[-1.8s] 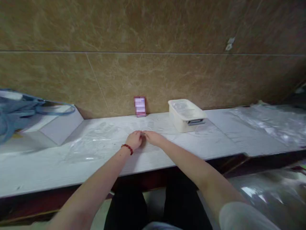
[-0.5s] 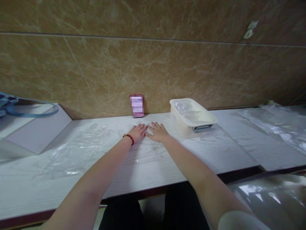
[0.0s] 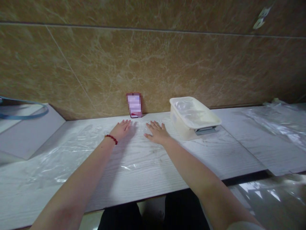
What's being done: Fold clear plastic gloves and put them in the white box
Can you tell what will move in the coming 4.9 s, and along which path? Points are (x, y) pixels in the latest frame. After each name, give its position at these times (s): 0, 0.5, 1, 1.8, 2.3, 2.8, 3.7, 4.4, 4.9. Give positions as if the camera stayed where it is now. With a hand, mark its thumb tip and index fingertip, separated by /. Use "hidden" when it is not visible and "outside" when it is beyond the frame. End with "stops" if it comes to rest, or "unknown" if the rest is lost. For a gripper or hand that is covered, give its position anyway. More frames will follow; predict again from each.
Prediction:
clear plastic glove: (137, 144) (137, 144) (137, 144) (142, 143) (145, 141) (144, 143) stops
left hand: (130, 126)/(131, 122) (140, 154)/(140, 140) (129, 172)/(134, 143) (151, 148)/(151, 139) (149, 140)/(150, 136) (149, 139)/(150, 133) (149, 135)/(148, 142) (143, 141)/(145, 137) (142, 141)/(145, 136)
right hand: (145, 134)/(147, 123) (160, 132)/(162, 127) (160, 137)/(161, 131) (159, 136)/(161, 136) (158, 134)/(158, 134) (156, 135)/(154, 132) (152, 142)/(146, 131) (155, 142)/(152, 138) (154, 145)/(151, 141)

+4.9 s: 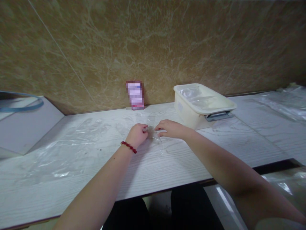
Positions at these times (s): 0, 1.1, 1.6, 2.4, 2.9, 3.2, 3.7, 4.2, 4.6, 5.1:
left hand: (145, 132)/(149, 127) (144, 132)/(148, 129) (144, 132)/(147, 129) (140, 129)/(142, 125) (154, 140)/(156, 138) (154, 141)/(156, 136) (155, 143)/(155, 134) (151, 142)/(149, 132) (151, 143)/(149, 132) (145, 135)/(140, 126)
right hand: (158, 136)/(155, 132) (158, 138)/(155, 130) (158, 140)/(154, 132) (158, 142)/(154, 132) (160, 146)/(153, 132) (162, 152)/(153, 131) (157, 136)/(154, 128) (157, 145)/(153, 130) stops

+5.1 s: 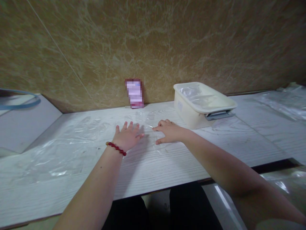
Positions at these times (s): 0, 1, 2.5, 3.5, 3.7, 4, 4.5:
clear plastic glove: (144, 135) (144, 135) (144, 135) (141, 135) (139, 134) stops
left hand: (144, 133)/(139, 125) (141, 134)/(134, 125) (110, 122)/(109, 120) (118, 124)/(116, 126) (116, 122)/(115, 124) (116, 119)/(116, 120) (119, 116)/(115, 114)
right hand: (156, 145)/(152, 130) (159, 128)/(152, 123) (159, 121)/(155, 117) (162, 118)/(160, 116) (161, 118)/(160, 117) (159, 118)/(157, 118) (140, 118)/(138, 113)

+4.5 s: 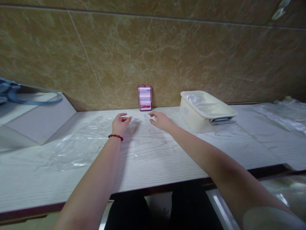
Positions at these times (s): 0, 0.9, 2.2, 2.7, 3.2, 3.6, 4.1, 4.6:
left hand: (131, 117)/(127, 115) (128, 119)/(129, 117) (137, 129)/(138, 125) (139, 134)/(138, 124) (137, 130)/(139, 126) (138, 131)/(138, 126) stops
right hand: (151, 120)/(149, 115) (140, 123)/(137, 123) (146, 124)/(144, 123) (148, 126)/(146, 124) (148, 125)/(147, 122) (150, 124)/(148, 123) (151, 125)/(149, 125) (136, 134)/(136, 126)

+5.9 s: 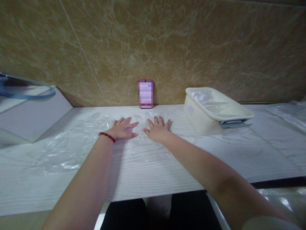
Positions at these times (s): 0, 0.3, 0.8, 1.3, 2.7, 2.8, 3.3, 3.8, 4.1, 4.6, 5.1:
right hand: (143, 128)/(148, 119) (146, 125)/(152, 118) (152, 119)/(156, 113) (149, 123)/(152, 115) (141, 130)/(142, 121) (141, 130)/(142, 121) (142, 135)/(143, 124) (148, 126)/(148, 116) (152, 120)/(150, 114) (155, 115)/(150, 110) (158, 129)/(152, 126)

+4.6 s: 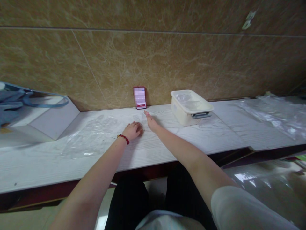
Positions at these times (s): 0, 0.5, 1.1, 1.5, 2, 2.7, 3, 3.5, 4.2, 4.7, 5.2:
clear plastic glove: (148, 129) (148, 129) (146, 129) (146, 130) (146, 130) (147, 129) (147, 129) (146, 131) (147, 132) (146, 138) (145, 132)
left hand: (142, 130)/(141, 125) (142, 131)/(143, 128) (128, 142)/(132, 139) (133, 151)/(138, 151) (130, 152)/(135, 149) (132, 145)/(134, 144) (132, 143)/(134, 141) (134, 143)/(139, 135) (137, 138)/(142, 135) (136, 141)/(140, 139) (136, 133)/(139, 133)
right hand: (147, 113)/(144, 110) (151, 124)/(146, 122) (162, 128)/(157, 126) (166, 136)/(158, 133) (164, 138)/(158, 136) (161, 152)/(159, 134) (159, 143)/(155, 130) (160, 137)/(154, 134) (160, 136)/(153, 135) (159, 136)/(154, 135) (157, 129)/(155, 131)

